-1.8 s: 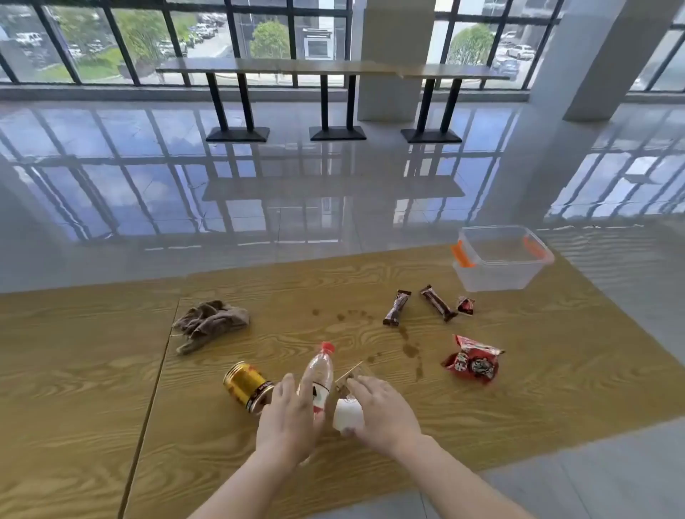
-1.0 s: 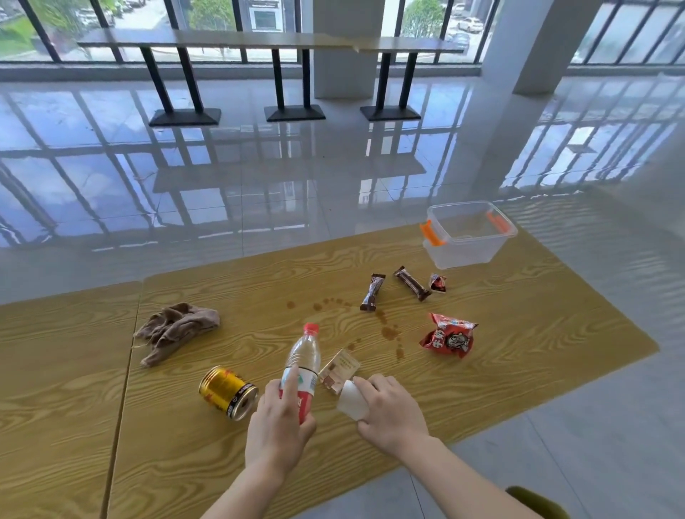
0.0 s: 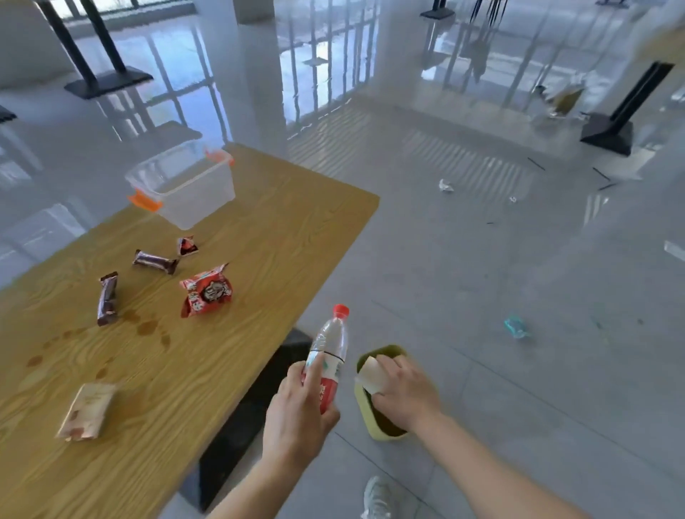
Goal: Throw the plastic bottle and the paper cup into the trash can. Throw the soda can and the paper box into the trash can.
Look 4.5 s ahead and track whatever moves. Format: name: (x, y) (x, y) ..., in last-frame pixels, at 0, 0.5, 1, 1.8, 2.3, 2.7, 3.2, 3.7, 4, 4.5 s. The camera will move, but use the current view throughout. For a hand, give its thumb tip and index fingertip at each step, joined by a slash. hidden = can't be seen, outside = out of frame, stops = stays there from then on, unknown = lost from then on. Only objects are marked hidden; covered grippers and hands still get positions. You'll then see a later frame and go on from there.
clear plastic bottle with red cap: (326, 357) (379, 389) (379, 385) (379, 384) (382, 406) stops
white paper cup: (374, 376) (417, 388) (400, 389) hidden hidden hidden hidden hidden hidden hidden
left hand: (338, 407)/(319, 355) (397, 403)/(379, 376) (391, 388)/(382, 374) (387, 389)/(384, 373) (391, 378)/(386, 359) (379, 366)/(370, 339) (321, 369)/(301, 328) (104, 438)/(52, 401) outside outside
right hand: (377, 390)/(376, 359) (416, 399)/(420, 382) (401, 396)/(406, 390) (399, 401)/(396, 391) (394, 389)/(398, 375) (388, 366)/(396, 347) (318, 349)/(326, 320) (131, 399)/(135, 355) (65, 446)/(48, 409) (109, 407)/(46, 412)

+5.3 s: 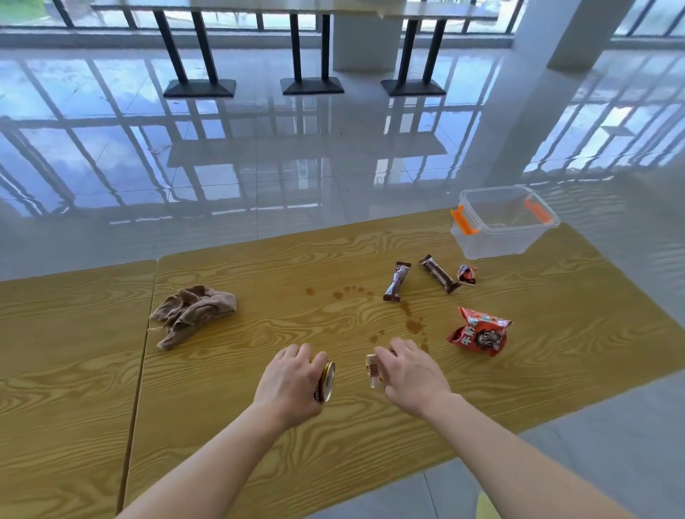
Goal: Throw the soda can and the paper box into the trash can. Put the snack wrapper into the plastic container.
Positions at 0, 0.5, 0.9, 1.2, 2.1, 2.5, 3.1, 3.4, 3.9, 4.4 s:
gold soda can: (321, 381) (459, 410) (587, 489) outside outside outside (513, 515) (513, 515) (513, 515) hidden
small tan paper box: (376, 370) (511, 415) (650, 517) outside outside hidden hidden hidden hidden hidden
left hand: (320, 394)/(318, 366) (469, 430)/(467, 386) outside/(609, 466) outside outside outside outside outside outside/(653, 508) (589, 476)/(593, 426)
right hand: (390, 380)/(379, 352) (523, 430)/(519, 391) outside/(660, 499) outside outside outside outside outside outside (637, 471)/(650, 431)

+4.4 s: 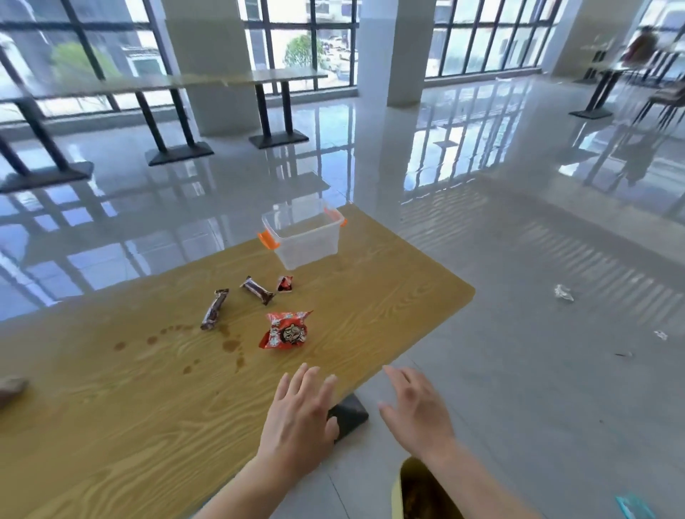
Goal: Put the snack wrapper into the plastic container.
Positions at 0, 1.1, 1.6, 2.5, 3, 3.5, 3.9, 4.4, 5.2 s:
red snack bag: (286, 331) (286, 331) (281, 330) (278, 329) (280, 294) (292, 232) (303, 199) (307, 217) (304, 223)
brown snack bar wrapper: (215, 309) (215, 309) (215, 309) (223, 303) (233, 282) (261, 224) (280, 201) (294, 221) (295, 242)
left hand: (333, 418)/(334, 374) (218, 348)/(212, 322) (225, 315)/(218, 307) (214, 308)/(219, 293) (227, 287)/(228, 269) (264, 227)/(257, 208) (283, 204)/(278, 187) (281, 222)/(290, 216) (278, 225)/(280, 214)
right hand: (377, 399)/(385, 362) (272, 323)/(274, 302) (274, 325)/(274, 301) (283, 331)/(271, 305) (284, 299)/(277, 273) (296, 243)/(293, 216) (308, 211)/(304, 189) (316, 224)/(306, 218) (309, 225)/(304, 217)

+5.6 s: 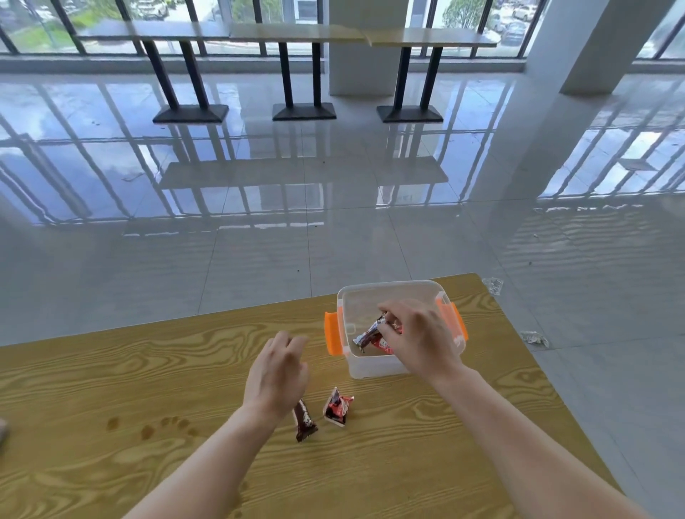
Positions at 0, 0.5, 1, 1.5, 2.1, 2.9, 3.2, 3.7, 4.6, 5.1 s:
brown snack bar wrapper: (303, 419) (303, 419) (303, 419) hidden hidden (347, 315) (372, 289) (374, 306) (375, 333) (375, 333)
small red candy wrapper: (338, 407) (338, 407) (333, 411) (330, 415) (335, 405) (393, 322) (413, 308) (412, 309) stops
left hand: (300, 362)/(305, 338) (293, 398)/(292, 376) (315, 392)/(301, 370) (287, 397)/(299, 382) (285, 384)/(297, 357) (339, 329)/(350, 306) (362, 306)/(372, 284) (377, 312)/(385, 295) (354, 329)/(338, 303) (355, 317)/(340, 296)
right hand: (383, 322)/(381, 305) (324, 388)/(321, 366) (331, 413)/(325, 381) (344, 413)/(334, 401) (344, 402)/(332, 390) (400, 328)/(388, 307) (418, 314)/(408, 295) (420, 311)/(406, 296) (447, 303)/(452, 321) (444, 297)/(444, 309)

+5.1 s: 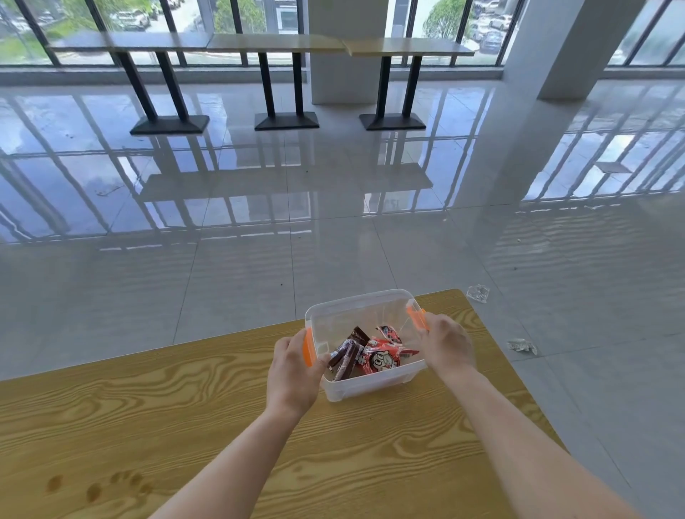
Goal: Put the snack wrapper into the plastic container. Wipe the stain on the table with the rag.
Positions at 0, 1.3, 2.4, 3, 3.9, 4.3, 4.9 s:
left hand: (328, 349)/(312, 326) (209, 425)/(180, 374) outside outside outside outside outside
right hand: (424, 322)/(424, 335) (261, 409)/(266, 360) outside outside outside outside outside

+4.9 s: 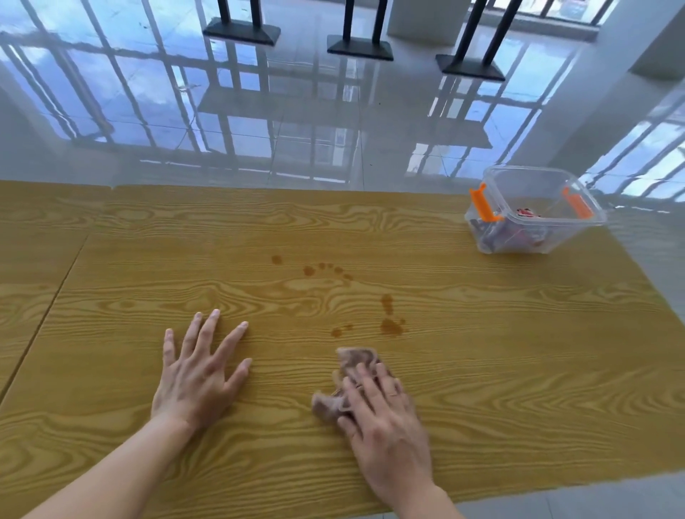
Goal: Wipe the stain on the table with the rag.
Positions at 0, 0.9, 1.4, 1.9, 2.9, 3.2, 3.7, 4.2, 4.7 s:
brown rag: (351, 384) (425, 310) (416, 296) (414, 286) (366, 304) (351, 314) (342, 326) (329, 335) (328, 306)
left hand: (247, 361)/(241, 324) (246, 358)/(241, 320) (244, 357)/(240, 320) (243, 357)/(241, 321) (242, 356)/(238, 321) (233, 348)/(221, 317) stops
right hand: (344, 417)/(351, 380) (412, 323)/(426, 305) (404, 307)/(417, 290) (402, 295)/(415, 280) (352, 323)/(365, 300) (349, 341)/(352, 314) (347, 351)/(346, 325) (335, 360)/(331, 333) (335, 329)/(332, 303)

